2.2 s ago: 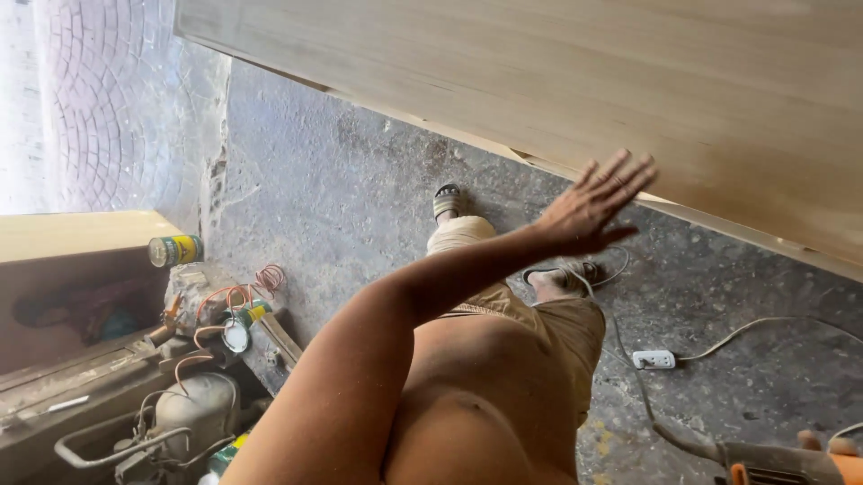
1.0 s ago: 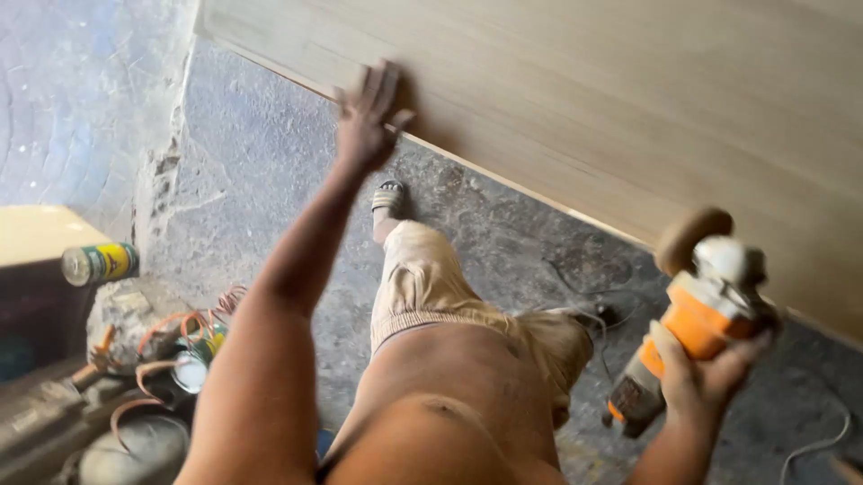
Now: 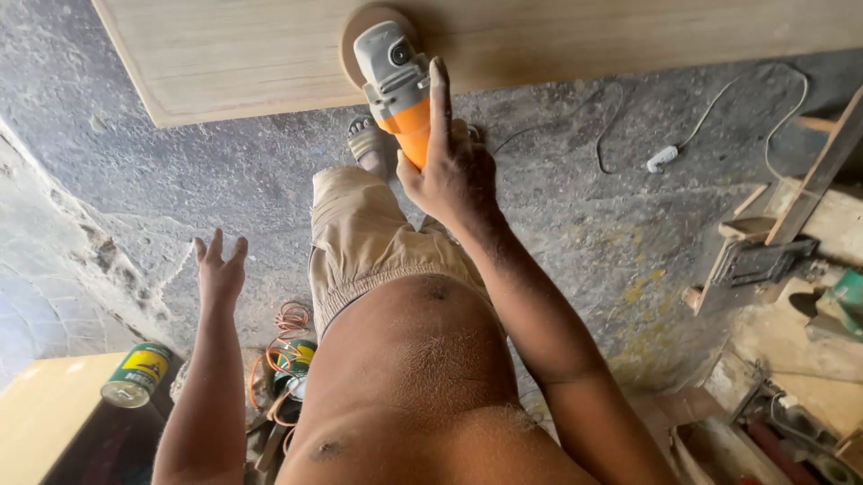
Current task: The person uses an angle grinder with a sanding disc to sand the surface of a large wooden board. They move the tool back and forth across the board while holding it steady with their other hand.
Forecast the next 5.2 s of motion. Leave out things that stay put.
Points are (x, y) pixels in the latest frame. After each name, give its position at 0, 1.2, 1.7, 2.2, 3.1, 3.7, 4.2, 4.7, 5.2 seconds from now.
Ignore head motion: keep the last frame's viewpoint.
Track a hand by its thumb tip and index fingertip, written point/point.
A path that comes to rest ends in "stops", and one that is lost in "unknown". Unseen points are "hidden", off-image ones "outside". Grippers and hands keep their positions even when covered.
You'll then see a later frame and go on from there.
orange and grey angle grinder: (411, 124) (665, 186) outside outside outside outside outside outside outside
left hand: (244, 241)/(220, 231) (332, 206)/(313, 194) (709, 69)/(707, 59) outside outside outside outside outside outside
right hand: (413, 152)/(449, 70) (634, 205)/(711, 159) outside outside outside outside outside outside outside

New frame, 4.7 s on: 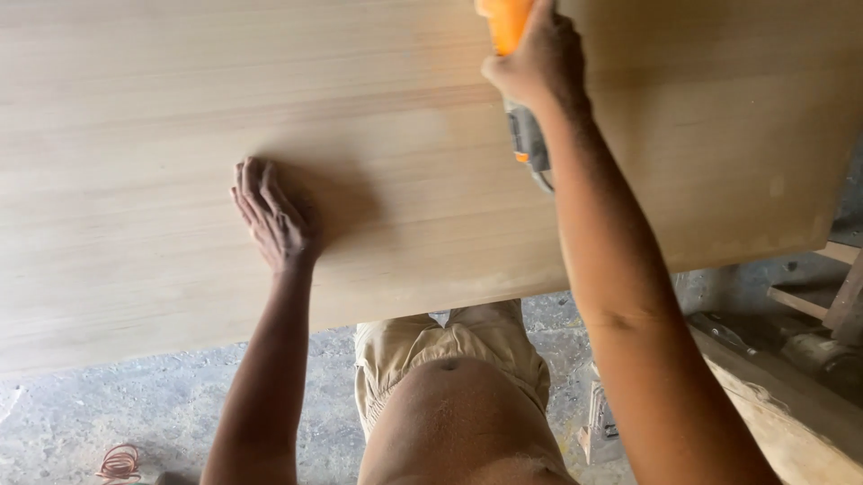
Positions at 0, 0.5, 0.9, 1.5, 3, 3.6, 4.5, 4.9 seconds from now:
orange and grey angle grinder: (510, 30) (381, 73) (559, 78) (740, 95) (618, 76) (636, 115) (535, 179) (687, 198)
left hand: (295, 193)/(268, 164) (296, 201)/(277, 173) (294, 201)/(289, 172) (297, 197)/(295, 167) (283, 197)/(271, 166) (267, 196)/(254, 169) (274, 199)/(257, 180) (277, 195)/(262, 180)
right hand: (499, 62)/(535, 20) (405, 124)/(400, 10) (558, 124)/(602, 22) (712, 125)/(795, 62) (600, 109)/(645, 67) (619, 148)/(690, 75) (529, 213)/(574, 132) (662, 224)/(749, 167)

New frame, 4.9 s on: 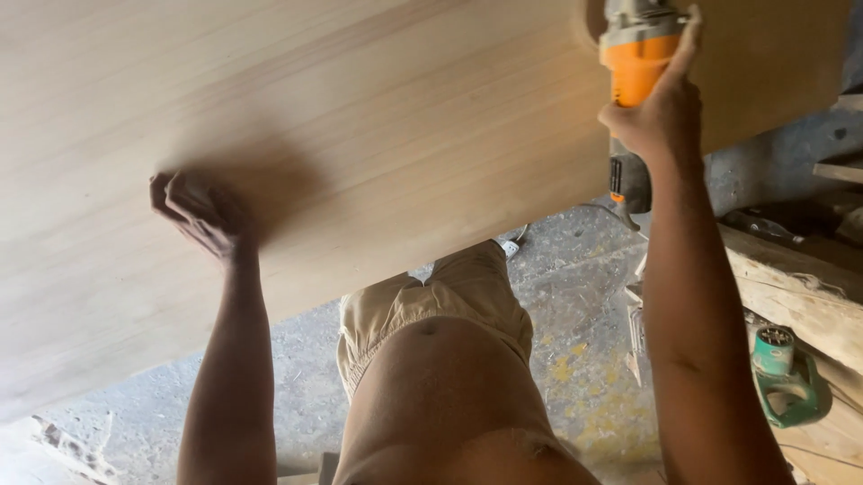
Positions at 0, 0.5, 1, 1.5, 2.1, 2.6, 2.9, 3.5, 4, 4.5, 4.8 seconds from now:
orange and grey angle grinder: (638, 70) (455, 117) (277, 193) (368, 163) (326, 172) (340, 170) (336, 165) (431, 174) (604, 130) (548, 137) (523, 135)
left hand: (205, 186)/(185, 175) (135, 233)/(87, 221) (141, 232)/(89, 218) (148, 230)/(89, 216) (137, 226)/(91, 216) (140, 221)/(90, 213) (147, 222)/(89, 212) (129, 235)/(87, 214) (117, 237)/(91, 218) (123, 231)/(87, 223) (116, 237)/(86, 219)
right hand: (619, 109)/(700, 9) (457, 153)/(486, 78) (317, 221)/(271, 146) (373, 192)/(388, 112) (345, 201)/(339, 126) (356, 200)/(357, 131) (341, 193)/(352, 131) (440, 206)/(450, 124) (579, 152)/(622, 119) (537, 164)/(572, 108) (510, 167)/(556, 101)

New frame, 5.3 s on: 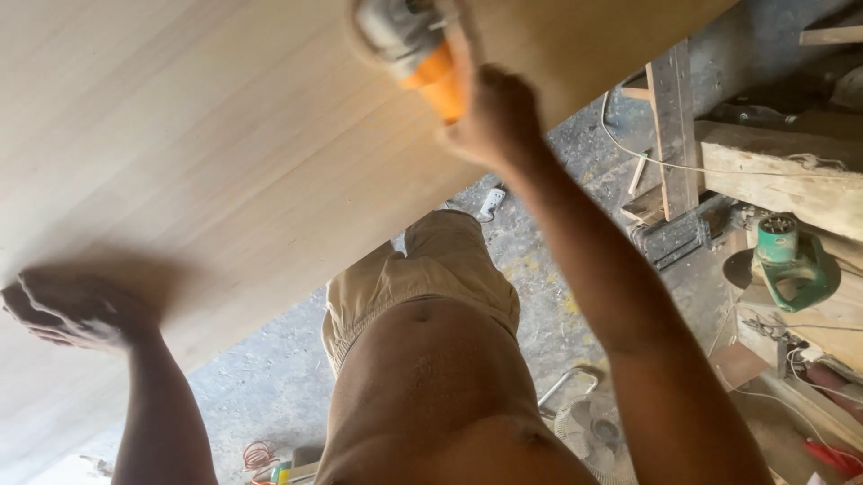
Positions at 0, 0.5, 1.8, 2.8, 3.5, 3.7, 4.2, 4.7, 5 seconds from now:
orange and grey angle grinder: (436, 78) (533, 104) (345, 275) (444, 254) (512, 206) (431, 262) (636, 124) (589, 133) (651, 92)
left hand: (67, 288)/(31, 271) (72, 288)/(25, 272) (73, 263)/(23, 263) (96, 257)/(41, 267) (207, 245)/(146, 225) (207, 243)/(144, 226) (277, 222)/(190, 210) (272, 222)/(202, 249) (282, 217)/(208, 216)
right hand: (449, 125)/(457, 18) (528, 138)/(566, 38) (365, 293)/(350, 241) (453, 267)/(465, 214) (507, 222)/(544, 165) (449, 274)/(435, 231) (623, 150)/(667, 96) (586, 154)/(617, 85) (636, 121)/(686, 60)

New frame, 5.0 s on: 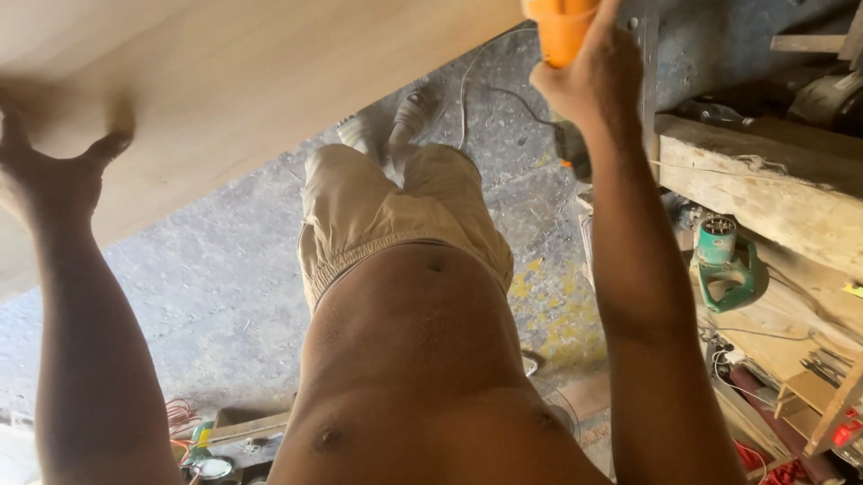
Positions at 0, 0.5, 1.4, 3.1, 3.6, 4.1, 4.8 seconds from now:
orange and grey angle grinder: (562, 32) (409, 98) (576, 23) outside outside (587, 25) outside
left hand: (127, 132)/(17, 113) (124, 131)/outside (270, 70)/outside unknown
right hand: (546, 68)/outside (421, 133)/(426, 32) (568, 69)/outside (637, 25)/outside outside (585, 71)/outside (686, 14)/outside

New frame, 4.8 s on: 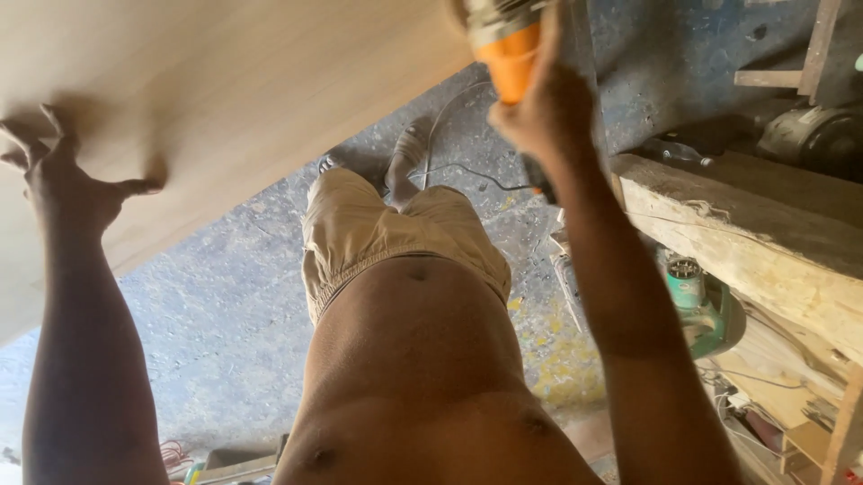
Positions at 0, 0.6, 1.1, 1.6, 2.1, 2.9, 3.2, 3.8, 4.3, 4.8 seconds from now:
orange and grey angle grinder: (512, 62) (569, 79) (549, 32) (406, 113) outside outside outside outside outside outside
left hand: (159, 176)/(37, 98) (153, 184)/(44, 113) (152, 184)/(49, 118) (175, 187)/(55, 105) (159, 151)/(18, 64) (148, 158)/(15, 76) (148, 165)/(19, 87) (151, 168)/(22, 87) (145, 162)/(16, 85) (151, 165)/(29, 93)
right hand: (502, 107)/(553, 3) (559, 108)/(611, 15) (543, 61)/(582, 9) (428, 143)/(421, 40) outside outside outside outside outside outside

